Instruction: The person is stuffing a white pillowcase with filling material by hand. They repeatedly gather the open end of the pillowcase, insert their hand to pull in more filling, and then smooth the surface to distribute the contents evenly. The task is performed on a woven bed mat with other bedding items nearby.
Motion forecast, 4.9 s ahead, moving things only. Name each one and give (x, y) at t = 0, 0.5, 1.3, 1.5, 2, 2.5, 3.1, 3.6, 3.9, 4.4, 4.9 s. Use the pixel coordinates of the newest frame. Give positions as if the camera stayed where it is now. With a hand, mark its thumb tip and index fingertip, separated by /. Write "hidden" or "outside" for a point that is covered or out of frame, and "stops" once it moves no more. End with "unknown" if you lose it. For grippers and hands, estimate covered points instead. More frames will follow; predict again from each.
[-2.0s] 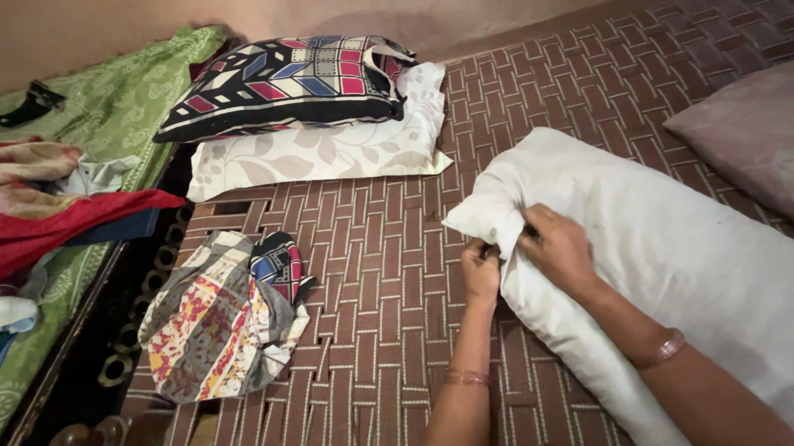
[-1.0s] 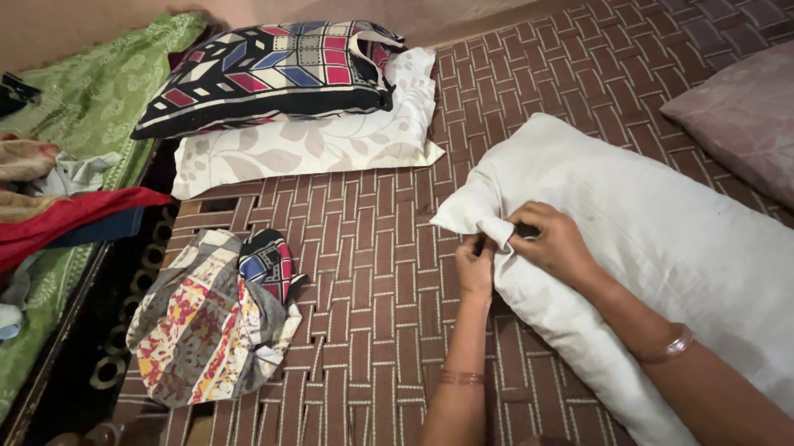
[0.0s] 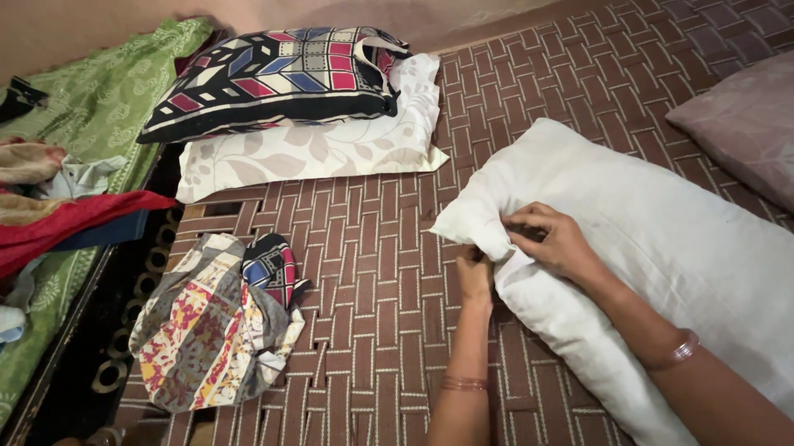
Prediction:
left hand: (495, 247)/(491, 235) (484, 244)/(484, 232) (484, 240)/(481, 231) (486, 238)/(485, 227) (489, 242)/(482, 247) (486, 245)/(486, 234) (488, 240)/(482, 232) (469, 235)/(476, 224) (456, 238)/(475, 223) (457, 235)/(468, 233) (486, 244)/(483, 233)
right hand: (510, 238)/(506, 221) (516, 210)/(515, 191) (505, 234)/(499, 208) (511, 224)/(513, 201) (523, 213)/(523, 198) (513, 228)/(507, 221) (499, 238)/(498, 227) (513, 226)/(508, 208) (496, 235)/(497, 215) (526, 218)/(521, 213) (503, 243)/(502, 219)

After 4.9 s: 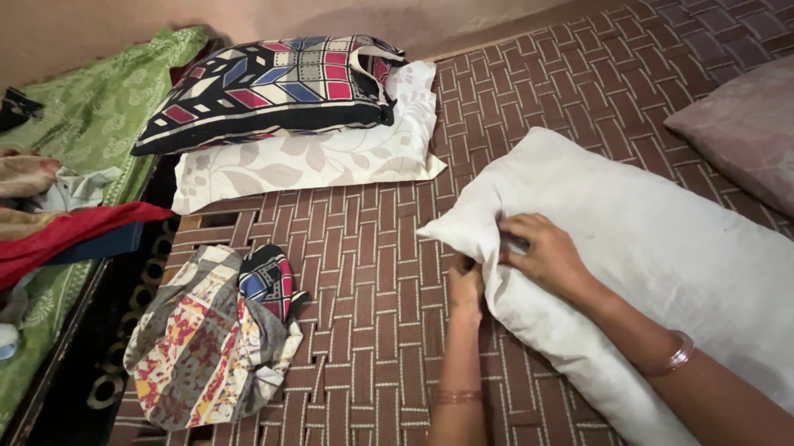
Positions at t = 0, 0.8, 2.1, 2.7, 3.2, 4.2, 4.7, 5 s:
left hand: (485, 254)/(482, 242) (489, 254)/(487, 242) (505, 272)/(506, 241) (489, 256)/(483, 243) (482, 257)/(468, 238) (481, 254)/(482, 243) (495, 256)/(485, 243) (489, 251)/(490, 239)
right hand: (501, 255)/(500, 231) (504, 257)/(498, 235) (523, 221)/(537, 205) (515, 248)/(510, 238) (515, 233)/(500, 227) (514, 240)/(510, 219) (512, 257)/(503, 233) (528, 218)/(534, 204)

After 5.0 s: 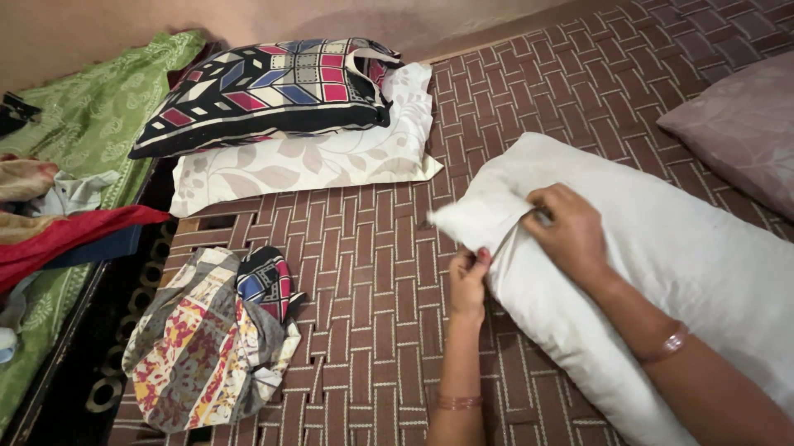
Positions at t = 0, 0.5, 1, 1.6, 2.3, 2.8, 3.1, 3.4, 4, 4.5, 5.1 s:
plain white pillow: (645, 284) (644, 283) (641, 280) (646, 282) (642, 282) (645, 283) (641, 281) (638, 279) (640, 280) (646, 281) (638, 248)
left hand: (487, 250)/(488, 238) (493, 254)/(489, 244) (497, 257)/(486, 233) (497, 252)/(495, 242) (504, 256)/(493, 240) (498, 256)/(489, 236) (496, 252)/(490, 240) (458, 243)/(452, 257) (507, 252)/(506, 243) (517, 259)/(516, 253) (469, 245)/(481, 248)
right hand: (526, 216)/(532, 202) (514, 249)/(505, 236) (531, 217)/(523, 216) (519, 247)/(512, 233) (517, 249)/(511, 239) (515, 248)/(520, 221) (514, 252)/(505, 239) (528, 224)/(522, 222) (527, 247)/(512, 230) (542, 226)/(532, 213) (502, 170)/(524, 134)

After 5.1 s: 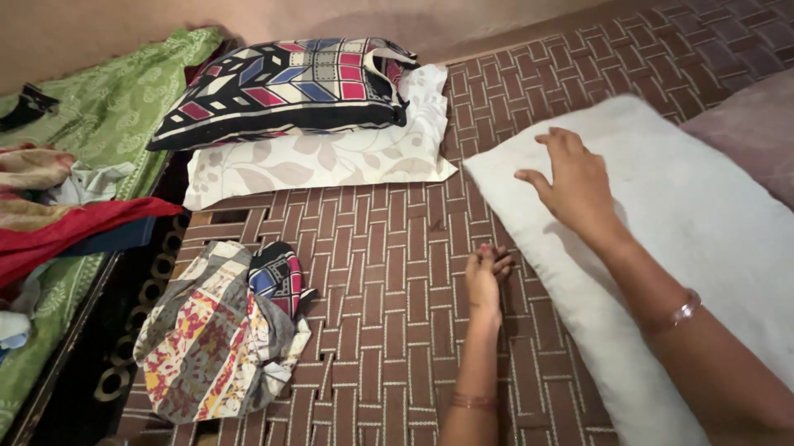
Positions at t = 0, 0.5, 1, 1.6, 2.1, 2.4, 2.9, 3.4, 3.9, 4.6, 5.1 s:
plain white pillow: (658, 254) (650, 249) (667, 283) (623, 304) (606, 273) (607, 268) (621, 289) (636, 266) (638, 259) (651, 280) (673, 317)
left hand: (483, 246)/(494, 250) (483, 253)/(490, 249) (493, 255)/(489, 250) (480, 255)/(474, 251) (481, 249)/(483, 246) (487, 257)/(487, 243) (498, 259)/(493, 245) (539, 242)/(533, 227) (520, 233)/(521, 219) (557, 243)/(550, 222) (548, 269)/(552, 260)
right hand: (521, 171)/(544, 136) (515, 295)/(527, 243) (599, 406)/(575, 341) (717, 153)/(777, 84) (568, 185)/(587, 146) (570, 166)/(591, 128) (534, 204)/(543, 192) (549, 243)/(556, 205) (559, 234)/(554, 230) (576, 254)/(574, 221) (607, 199)/(617, 181)

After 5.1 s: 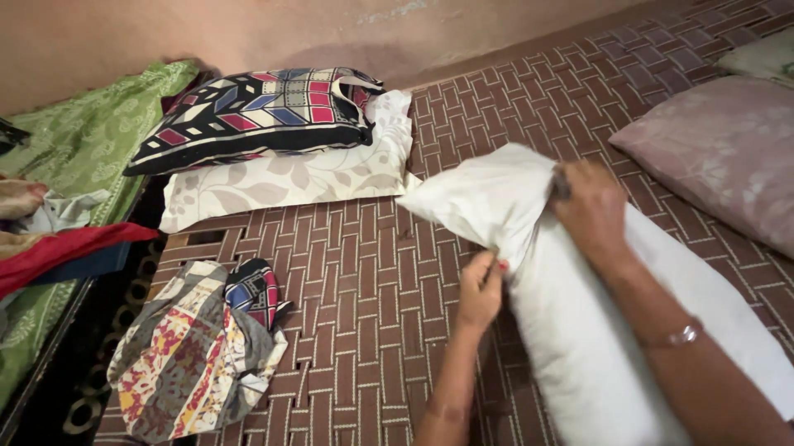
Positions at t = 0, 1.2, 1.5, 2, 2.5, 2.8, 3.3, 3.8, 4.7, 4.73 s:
plain white pillow: (595, 291) (570, 298) (571, 298) (574, 301) (579, 302) (582, 298) (578, 299) (574, 299) stops
left hand: (501, 263)/(505, 255) (491, 268)/(483, 253) (487, 269)/(484, 265) (497, 277)/(493, 265) (499, 283)/(501, 271) (493, 274)/(490, 258) (482, 268)/(477, 260) (475, 276)/(478, 263) (488, 275)/(486, 264) (488, 275)/(486, 263)
right hand: (541, 194)/(546, 177) (511, 274)/(508, 251) (550, 229)/(560, 210) (541, 235)/(547, 215) (532, 243)/(537, 216) (509, 273)/(509, 251) (559, 232)/(571, 216) (532, 255)/(530, 240) (509, 271)/(506, 257) (509, 271)/(506, 256)

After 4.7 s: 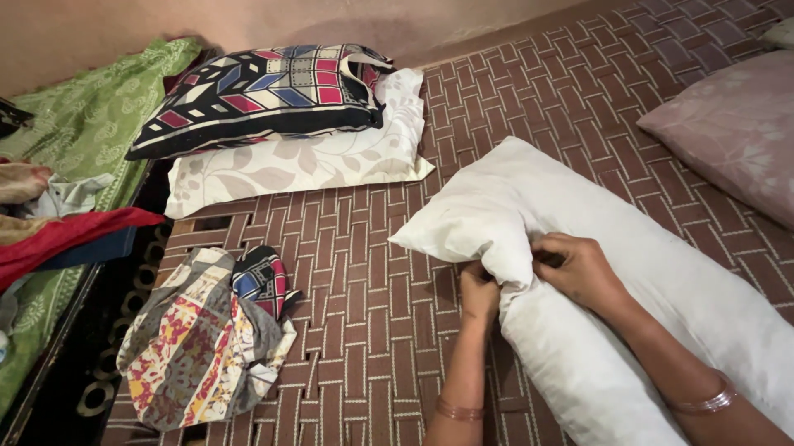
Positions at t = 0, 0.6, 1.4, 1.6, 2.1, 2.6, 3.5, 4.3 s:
left hand: (508, 268)/(506, 256) (502, 265)/(500, 255) (497, 267)/(495, 260) (490, 264)/(488, 253) (502, 279)/(513, 266) (507, 268)/(503, 255) (502, 275)/(506, 254) (503, 266)/(499, 252)
right hand: (532, 265)/(529, 249) (564, 238)/(567, 222) (535, 257)/(535, 244) (525, 290)/(519, 283) (531, 257)/(535, 232) (521, 269)/(522, 246) (557, 232)/(569, 214) (540, 259)/(537, 232)

